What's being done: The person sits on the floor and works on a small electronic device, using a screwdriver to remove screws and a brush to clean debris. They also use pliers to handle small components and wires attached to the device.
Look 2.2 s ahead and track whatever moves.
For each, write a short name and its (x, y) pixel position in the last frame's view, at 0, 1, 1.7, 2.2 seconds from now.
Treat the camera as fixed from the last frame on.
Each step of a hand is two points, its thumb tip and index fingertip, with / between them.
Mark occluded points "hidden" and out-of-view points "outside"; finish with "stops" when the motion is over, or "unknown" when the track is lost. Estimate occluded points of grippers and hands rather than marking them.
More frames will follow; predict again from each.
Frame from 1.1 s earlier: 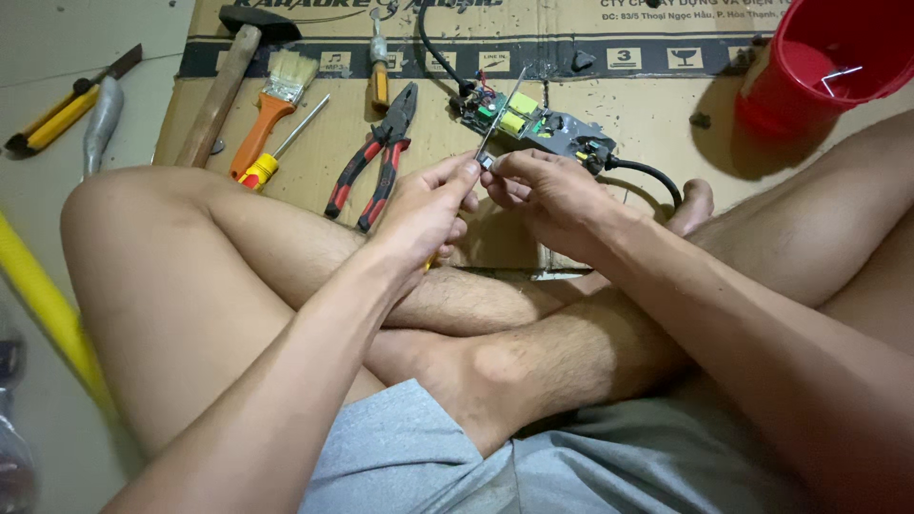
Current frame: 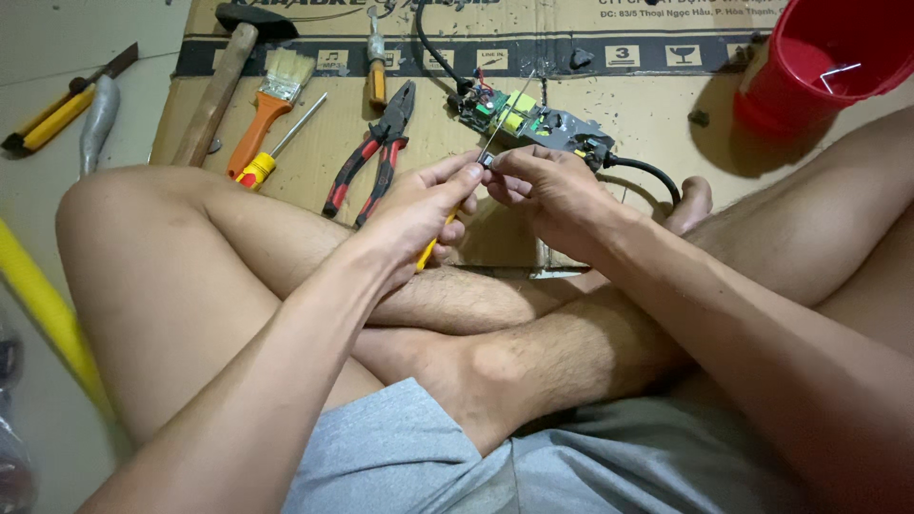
yellow-handled knife: (474, 166) (476, 163) (462, 159) (445, 162)
left hand: (477, 168)/(483, 156) (483, 168)/(481, 156) (475, 158)/(477, 165) (481, 181)/(478, 179)

